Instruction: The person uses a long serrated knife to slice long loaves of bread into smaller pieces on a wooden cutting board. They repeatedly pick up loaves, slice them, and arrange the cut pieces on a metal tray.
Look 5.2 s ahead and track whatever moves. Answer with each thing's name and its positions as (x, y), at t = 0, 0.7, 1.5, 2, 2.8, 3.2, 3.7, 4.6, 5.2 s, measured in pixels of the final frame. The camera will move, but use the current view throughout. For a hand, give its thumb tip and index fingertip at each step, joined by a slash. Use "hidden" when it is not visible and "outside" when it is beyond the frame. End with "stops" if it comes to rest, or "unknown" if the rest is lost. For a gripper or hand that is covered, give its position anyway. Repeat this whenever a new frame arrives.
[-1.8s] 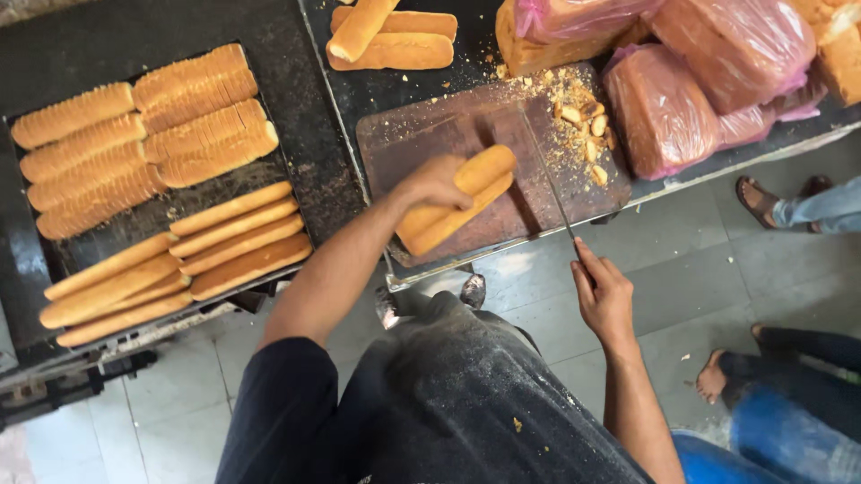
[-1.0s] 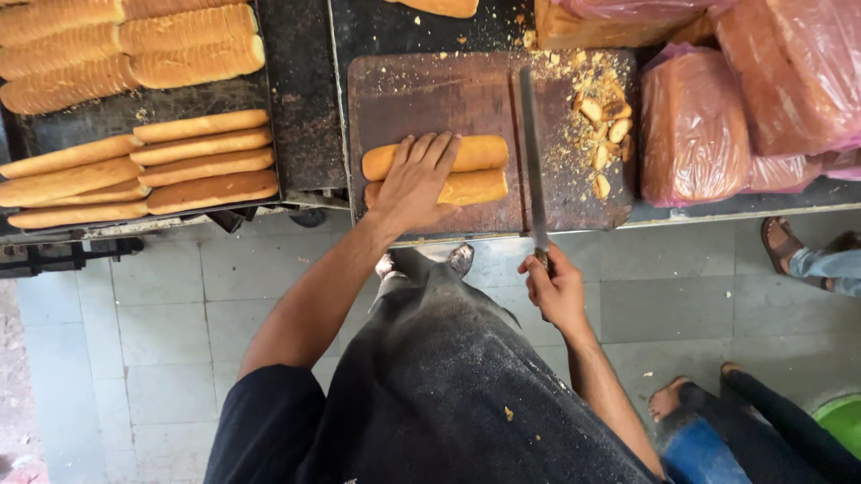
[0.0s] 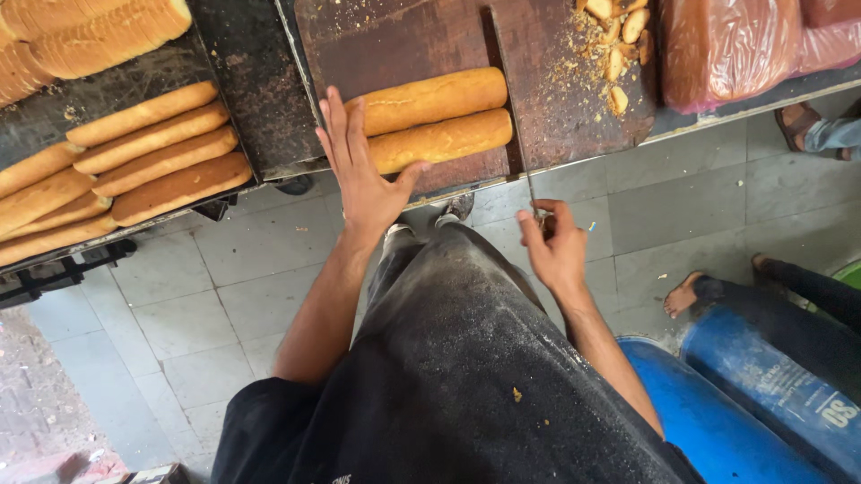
long serrated knife: (517, 128) (495, 118) (493, 121) (539, 109) (494, 139) (495, 134) (495, 159) (493, 147) (484, 123)
pair of long bread loaves: (428, 120) (405, 119) (405, 120) (408, 115) (409, 120) (409, 117) (408, 118) (416, 119) (415, 119)
left hand: (427, 161)/(359, 102) (478, 83)/(468, 60) (478, 81)/(471, 59) (475, 83)/(469, 56) (475, 81)/(467, 59) (477, 79)/(468, 57) (478, 75)/(470, 59) (473, 82)/(464, 63) (472, 83)/(461, 60)
right hand: (525, 217)/(536, 211) (500, 173)/(511, 182) (497, 191)/(508, 189) (531, 177)/(540, 180) (503, 230)/(514, 222) (508, 206)/(508, 227) (503, 231)/(514, 227) (499, 223)/(512, 218) (486, 199)/(497, 192)

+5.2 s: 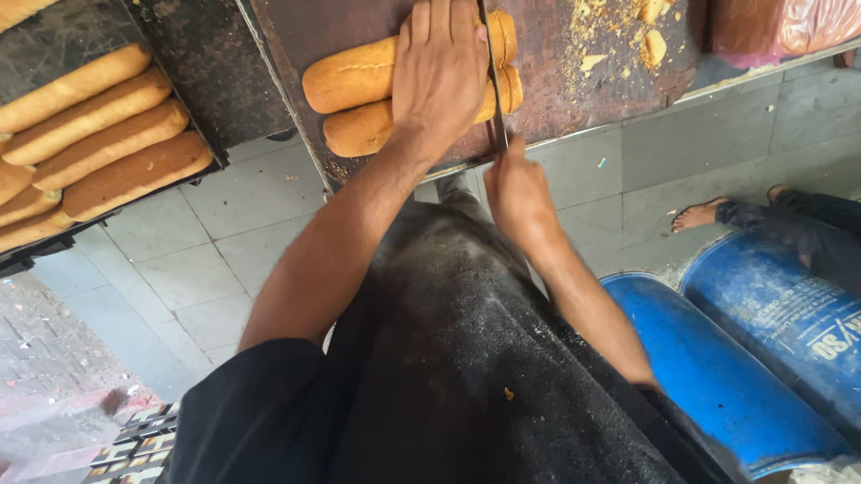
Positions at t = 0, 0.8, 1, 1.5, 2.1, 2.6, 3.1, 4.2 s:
long serrated knife: (494, 81) (502, 90) (500, 100) (495, 109) (491, 106) (493, 86) stops
pair of long bread loaves: (412, 85) (419, 78) (417, 76) (415, 77) (415, 81) (422, 75) (420, 75) (431, 68)
left hand: (484, 35)/(469, 3) (480, 27)/(466, 20) (477, 26)/(467, 13) (473, 27)/outside (472, 28)/(462, 3) (466, 23)/(456, 14) stops
right hand: (497, 174)/(509, 166) (505, 164)/(518, 159) (505, 192)/(520, 183) (506, 203)/(521, 198) (492, 197)/(510, 177) (495, 158)/(507, 154) (487, 164)/(503, 155) (497, 163)/(511, 158)

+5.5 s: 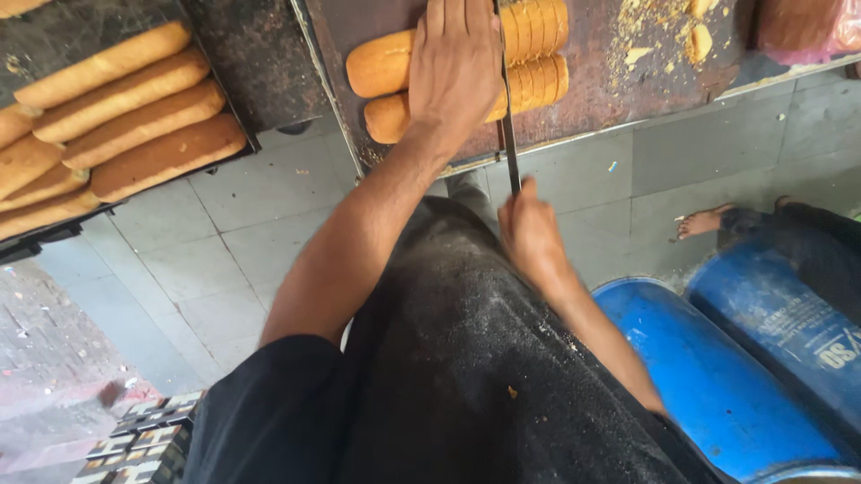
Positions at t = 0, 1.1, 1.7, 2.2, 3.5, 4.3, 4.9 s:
long serrated knife: (507, 105) (508, 101) (498, 104) (504, 78) (500, 79) (499, 81) (500, 96)
pair of long bread loaves: (459, 71) (465, 64) (460, 63) (473, 57) (477, 58) (482, 62) (481, 55)
left hand: (495, 22)/(485, 8) (490, 23)/outside (485, 16)/outside (485, 20)/outside (481, 28)/(478, 4) (485, 27)/outside (480, 22)/outside
right hand: (506, 200)/(521, 190) (512, 202)/(532, 183) (499, 203)/(516, 188) (506, 160)/(520, 152) (505, 166)/(518, 157) (494, 173)/(512, 161) (502, 199)/(513, 189)

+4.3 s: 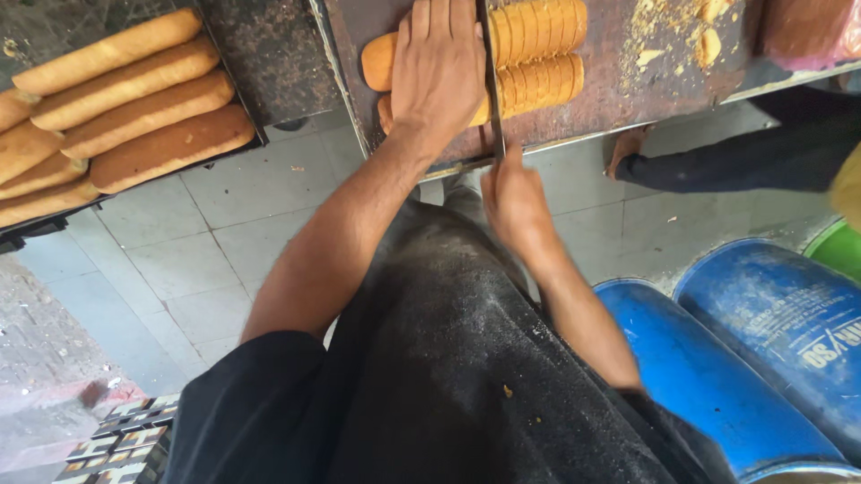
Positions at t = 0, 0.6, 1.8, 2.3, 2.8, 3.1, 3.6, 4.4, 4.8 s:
long serrated knife: (492, 86) (493, 100) (487, 88) (486, 108) (497, 90) (493, 105) (489, 113) (500, 84) (484, 93)
pair of long bread loaves: (475, 67) (474, 60) (479, 65) (477, 61) (485, 58) (488, 64) (484, 60) (492, 54) (496, 53)
left hand: (478, 33)/outside (473, 28)/outside (467, 32)/outside (461, 35)/outside (465, 26)/(456, 13) (468, 33)/(459, 17) (465, 33)/outside (464, 23)/(459, 11) (461, 31)/(454, 6)
right hand: (487, 176)/(506, 165) (496, 203)/(507, 193) (485, 182)/(500, 175) (488, 206)/(503, 196) (500, 163)/(511, 159) (496, 191)/(509, 182) (494, 211)/(510, 194) (498, 154)/(510, 149) (488, 171)/(502, 162)

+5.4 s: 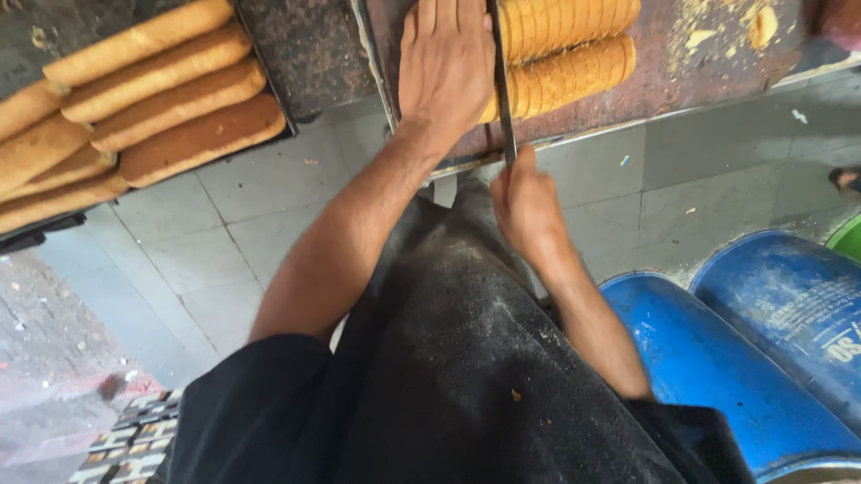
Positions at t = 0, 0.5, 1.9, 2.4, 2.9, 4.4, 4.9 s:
pair of long bread loaves: (519, 52) (521, 46) (518, 43) (522, 37) (526, 31) (526, 43) (537, 49)
left hand: (486, 22)/outside (483, 19)/outside (474, 12)/outside (480, 2)/outside outside (473, 8)/outside (470, 12)/outside
right hand: (501, 181)/(517, 172) (499, 192)/(515, 181) (499, 183)/(512, 175) (498, 202)/(515, 190) (507, 157)/(522, 139) (484, 174)/(501, 159) (494, 162)/(507, 155)

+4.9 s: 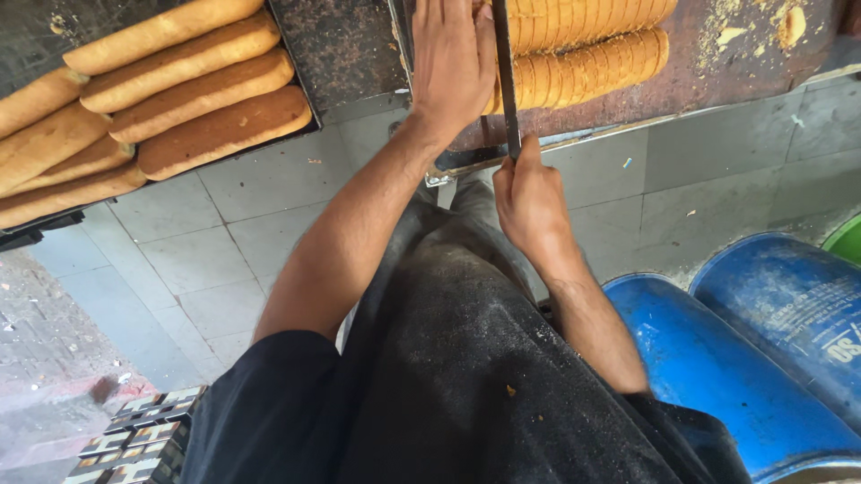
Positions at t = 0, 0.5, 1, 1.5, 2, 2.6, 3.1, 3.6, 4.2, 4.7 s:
long serrated knife: (507, 86) (504, 83) (503, 87) (523, 86) (504, 108) (498, 113) (498, 102) (499, 94) (501, 109) (498, 129)
pair of long bread loaves: (550, 48) (554, 48) (562, 48) (568, 45) (565, 50) (566, 56) (570, 55) (574, 53) (578, 42) (577, 40)
right hand: (505, 162)/(518, 155) (500, 167)/(517, 161) (503, 182)/(519, 168) (515, 162)/(529, 154) (506, 213)/(524, 201) (498, 211)/(514, 197) (500, 195)/(517, 184) (498, 176)/(514, 167) (499, 206)/(519, 189) (498, 226)/(516, 215)

